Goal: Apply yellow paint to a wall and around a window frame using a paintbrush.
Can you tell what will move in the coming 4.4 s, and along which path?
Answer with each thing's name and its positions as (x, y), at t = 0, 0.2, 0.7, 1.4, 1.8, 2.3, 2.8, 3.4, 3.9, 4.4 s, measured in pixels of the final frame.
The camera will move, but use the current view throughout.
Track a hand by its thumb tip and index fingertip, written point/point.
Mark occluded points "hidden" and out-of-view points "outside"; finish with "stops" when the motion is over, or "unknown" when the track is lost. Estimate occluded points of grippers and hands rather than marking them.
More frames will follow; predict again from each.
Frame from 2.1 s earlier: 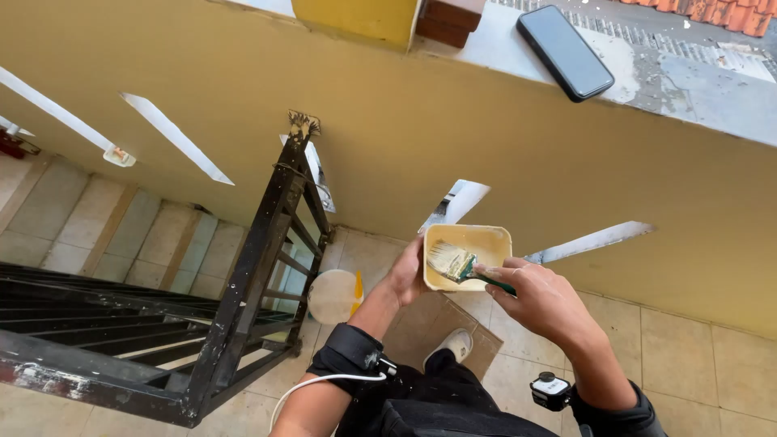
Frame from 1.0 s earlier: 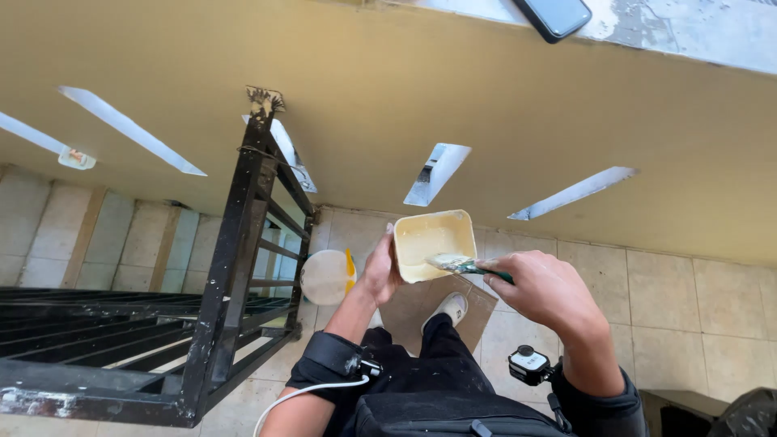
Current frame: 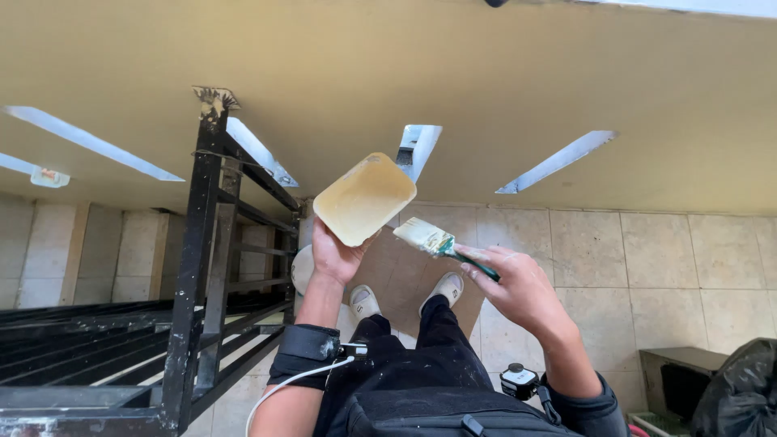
yellow rectangular paint tub: (365, 199) (373, 201) (349, 196) (356, 208) (367, 206) (361, 207) (379, 190) (384, 198) (375, 195) (366, 195)
green-handled paintbrush: (447, 248) (433, 238) (457, 240) (443, 183) (459, 170) (437, 188) (438, 181) (439, 197) (428, 195) (422, 207)
left hand: (321, 207)/(351, 192) (328, 208)/(358, 193) (309, 212)/(333, 196) (334, 234)/(336, 218) (343, 226)/(344, 212) (334, 227)/(341, 212) (348, 205)/(360, 190) (361, 212)/(374, 200) (351, 208)/(365, 195) (342, 211)/(353, 197)
right hand: (465, 271)/(454, 248) (456, 251)/(443, 235) (467, 251)/(457, 251) (448, 189)/(445, 192) (458, 178)/(451, 176) (440, 192)/(435, 195) (439, 187)/(434, 187) (438, 202)/(433, 201) (426, 200)/(421, 197) (422, 210)/(418, 212)

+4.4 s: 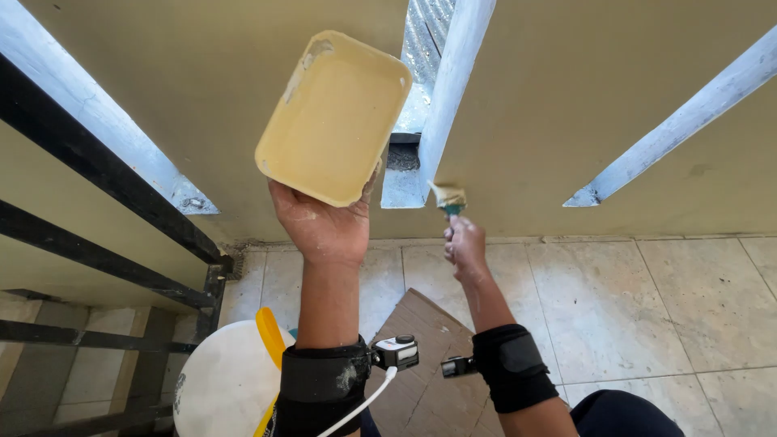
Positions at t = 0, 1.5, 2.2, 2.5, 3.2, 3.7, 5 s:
yellow rectangular paint tub: (334, 118) (392, 141) (417, 156) (446, 166) (450, 182) (429, 162) (448, 187)
green-handled paintbrush: (453, 210) (531, 134) (577, 159) (594, 168) (544, 198) (603, 142) (689, 125)
left hand: (271, 163)/(300, 127) (328, 177)/(361, 143) (352, 184)/(383, 152) (380, 187)/(413, 160) (388, 196)/(426, 174) (370, 181)/(402, 157) (387, 204)/(424, 179)
right hand: (454, 216)/(447, 222) (532, 147)/(520, 170) (588, 170)/(574, 175) (604, 180)/(592, 192) (547, 205)/(540, 209) (611, 154)/(590, 153) (694, 140)/(668, 138)

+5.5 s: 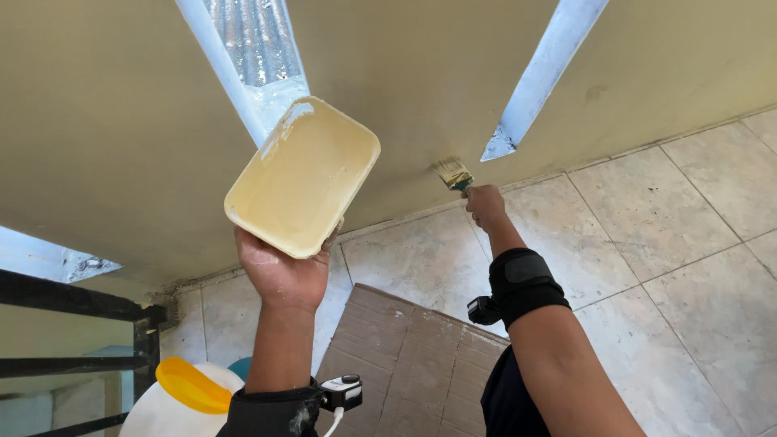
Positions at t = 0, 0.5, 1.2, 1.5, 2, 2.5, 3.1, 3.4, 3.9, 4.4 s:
yellow rectangular paint tub: (302, 177) (337, 179) (340, 192) (334, 191) (334, 183) (325, 185) (340, 189) (380, 200) (390, 207) (369, 200)
green-handled paintbrush: (463, 186) (533, 70) (501, 105) (478, 57) (452, 176) (449, 193) (456, 203) (488, 151) (437, 223) (434, 203)
left hand: (237, 209)/(274, 177) (278, 200)/(314, 175) (277, 212)/(317, 185) (273, 212)/(311, 186) (270, 202)/(312, 175) (263, 208)/(303, 176) (277, 210)/(313, 182) (317, 213)/(354, 187) (320, 212)/(363, 193) (299, 212)/(343, 188)
right hand: (466, 190)/(463, 200) (541, 79)/(522, 84) (509, 111)/(501, 117) (492, 65)/(480, 83) (460, 179)/(457, 186) (456, 196)/(453, 204) (458, 204)/(463, 212) (504, 157)/(501, 153) (456, 228)/(464, 217) (456, 213)/(469, 201)

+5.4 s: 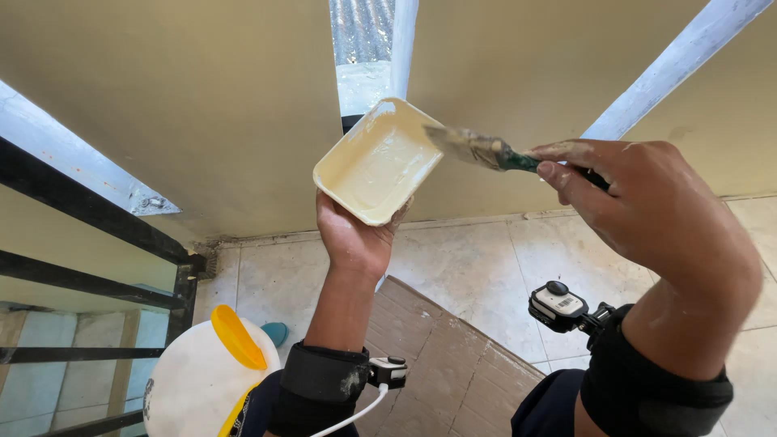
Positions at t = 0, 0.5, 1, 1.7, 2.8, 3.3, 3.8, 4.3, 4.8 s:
yellow rectangular paint tub: (380, 161) (393, 151) (438, 164) (471, 172) (489, 178) (487, 178) (488, 181) (475, 184) (474, 187)
green-handled paintbrush: (515, 160) (511, 176) (660, 189) (561, 208) (546, 197) (541, 211) (571, 197) (600, 189) (568, 200)
left hand: (323, 177)/(362, 152) (336, 171)/(373, 146) (385, 175)/(418, 157) (429, 166)/(446, 158) (460, 161)/(474, 164) (463, 162)/(476, 165) (463, 165)/(476, 167) (452, 168)/(465, 170) (451, 170)/(464, 174)
right hand: (551, 175)/(546, 164) (540, 174)/(547, 188) (691, 203)/(693, 210) (567, 215)/(560, 226) (549, 208)/(542, 210) (545, 215)/(542, 220) (577, 203)/(569, 204) (603, 198)/(593, 201) (574, 206)/(563, 209)

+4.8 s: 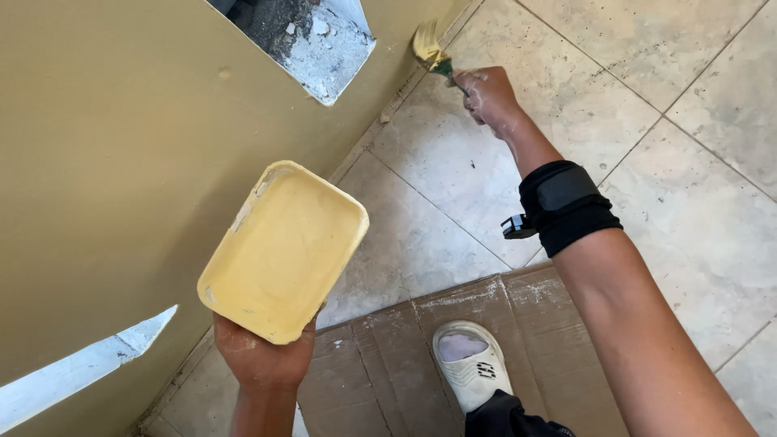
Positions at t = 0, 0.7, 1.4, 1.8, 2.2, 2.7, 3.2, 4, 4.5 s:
yellow rectangular paint tub: (283, 251) (232, 309) (185, 342) (50, 425) hidden hidden hidden hidden hidden
green-handled paintbrush: (444, 68) (445, 45) (452, 60) (514, 110) hidden hidden hidden hidden hidden
left hand: (218, 285)/(251, 247) (158, 362)/(193, 312) (103, 411)/(144, 352) outside/(12, 426) unknown
right hand: (457, 73)/(448, 86) (460, 65)/(437, 80) (475, 80)/(449, 91) (555, 121)/(522, 144) unknown

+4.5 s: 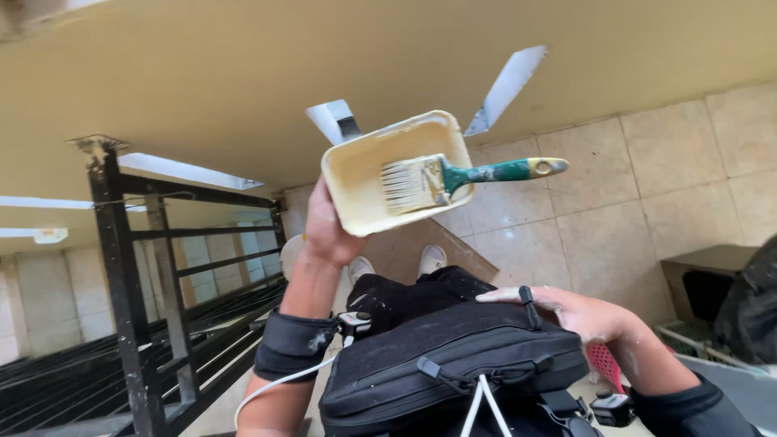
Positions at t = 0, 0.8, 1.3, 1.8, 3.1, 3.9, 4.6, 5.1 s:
yellow rectangular paint tub: (397, 172) (399, 160) (389, 163) (405, 168) (414, 169) (400, 176) (401, 177) (408, 174)
green-handled paintbrush: (458, 177) (463, 170) (453, 172) (470, 178) (473, 184) (456, 188) (465, 188) (476, 179)
left hand: (334, 168)/(358, 152) (332, 147)/(364, 133) (328, 153)/(360, 137) (345, 159)/(379, 144) (364, 156)/(398, 143) (349, 167)/(383, 161) (345, 167)/(376, 155) (343, 174)/(368, 155)
right hand: (526, 352)/(483, 302) (547, 347)/(482, 300) outside outside (647, 425)/(672, 430) (620, 411)/(623, 381) outside unknown

